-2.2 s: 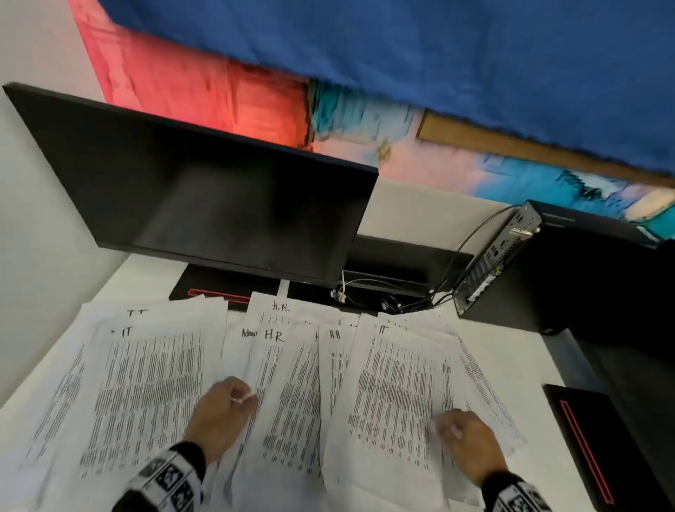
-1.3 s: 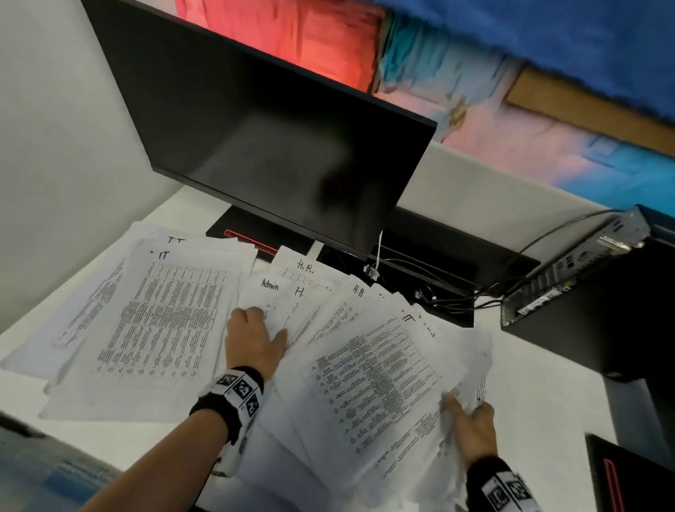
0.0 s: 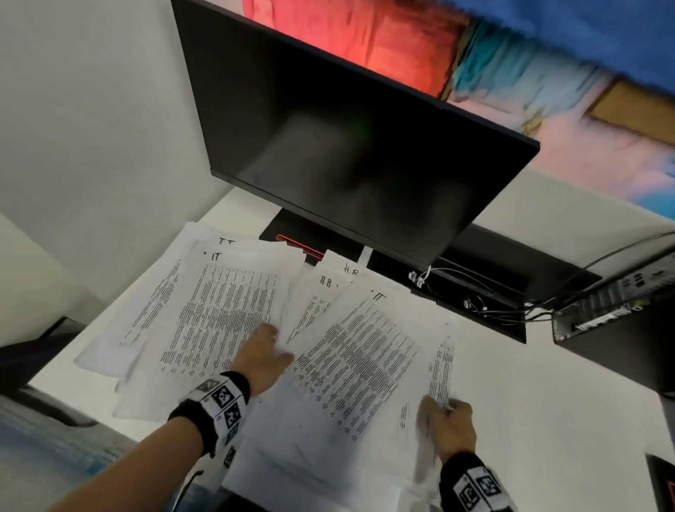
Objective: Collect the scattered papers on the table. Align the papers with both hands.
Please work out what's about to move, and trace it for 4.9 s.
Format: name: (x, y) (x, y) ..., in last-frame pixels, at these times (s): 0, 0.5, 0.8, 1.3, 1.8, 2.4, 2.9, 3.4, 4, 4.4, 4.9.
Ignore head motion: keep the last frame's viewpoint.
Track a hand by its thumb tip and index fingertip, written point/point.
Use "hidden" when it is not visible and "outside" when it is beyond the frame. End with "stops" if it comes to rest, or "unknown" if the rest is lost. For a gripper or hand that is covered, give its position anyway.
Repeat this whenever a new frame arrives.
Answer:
stack of printed papers: (206, 322) (215, 324) (211, 328) (229, 332) (290, 232) (341, 364) (353, 327) (382, 248) (340, 266) (343, 256) (355, 255)
bunch of printed papers: (353, 375) (360, 370) (354, 367) (354, 362) (365, 391) hidden hidden hidden hidden hidden hidden
left hand: (293, 356)/(278, 336) (193, 294)/(164, 286) (192, 294)/(134, 289) (210, 303)/(199, 301) (220, 213)/(228, 198) (304, 336)/(288, 322) (308, 327)/(316, 302) (311, 270)/(306, 227) (292, 269)/(291, 244) (293, 235)/(283, 214) (315, 253)/(311, 225)
right hand: (426, 400)/(443, 408) (408, 387)/(433, 402) (403, 389)/(412, 400) (386, 381)/(397, 384) (390, 389)/(393, 386) (381, 382)/(387, 368) (388, 357)/(387, 337) (398, 310)/(396, 290) (375, 299)/(385, 276) (387, 280)/(401, 254) (375, 280)/(385, 257)

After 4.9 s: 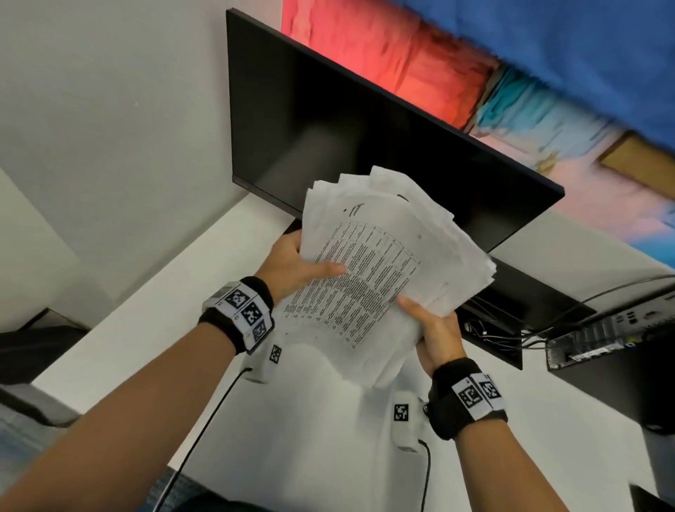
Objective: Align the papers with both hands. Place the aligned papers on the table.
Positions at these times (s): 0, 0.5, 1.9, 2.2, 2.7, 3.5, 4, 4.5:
stack of printed papers: (374, 274) (359, 287) (352, 277) (357, 287) (356, 287) (356, 279) (352, 303) (348, 303)
left hand: (344, 273)/(339, 244) (319, 248)/(316, 237) (293, 262)/(293, 254) (298, 251)/(288, 240) (285, 208)/(290, 222) (297, 247)/(294, 224) (286, 225)/(284, 232) (281, 227)/(283, 246)
right hand: (397, 303)/(405, 280) (411, 301)/(419, 282) (406, 309)/(420, 297) (420, 316)/(443, 304) (464, 288)/(448, 287) (436, 317)/(439, 308) (435, 306)/(445, 295) (447, 297)/(439, 298)

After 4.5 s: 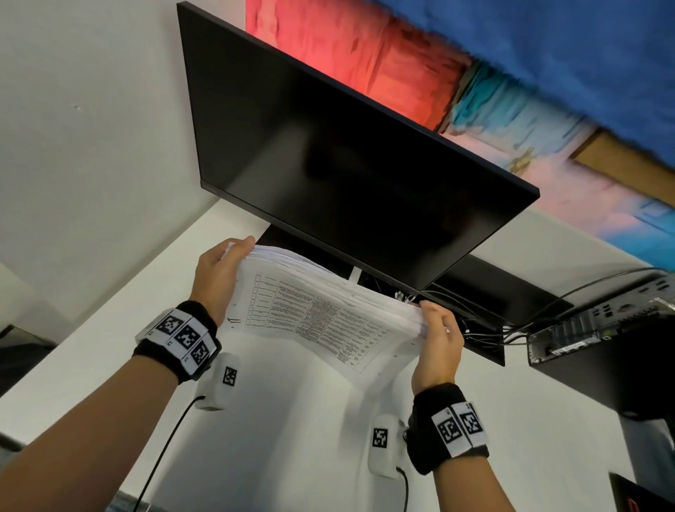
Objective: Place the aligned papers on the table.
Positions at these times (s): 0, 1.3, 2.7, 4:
stack of printed papers: (325, 315) (351, 301) (348, 308) (254, 307)
left hand: (251, 237)/(254, 257) (297, 275)/(288, 260) (288, 268)/(291, 268) (192, 320)/(195, 325)
right hand: (426, 302)/(419, 303) (409, 337)/(423, 320) (417, 336)/(425, 320) (291, 317)/(293, 301)

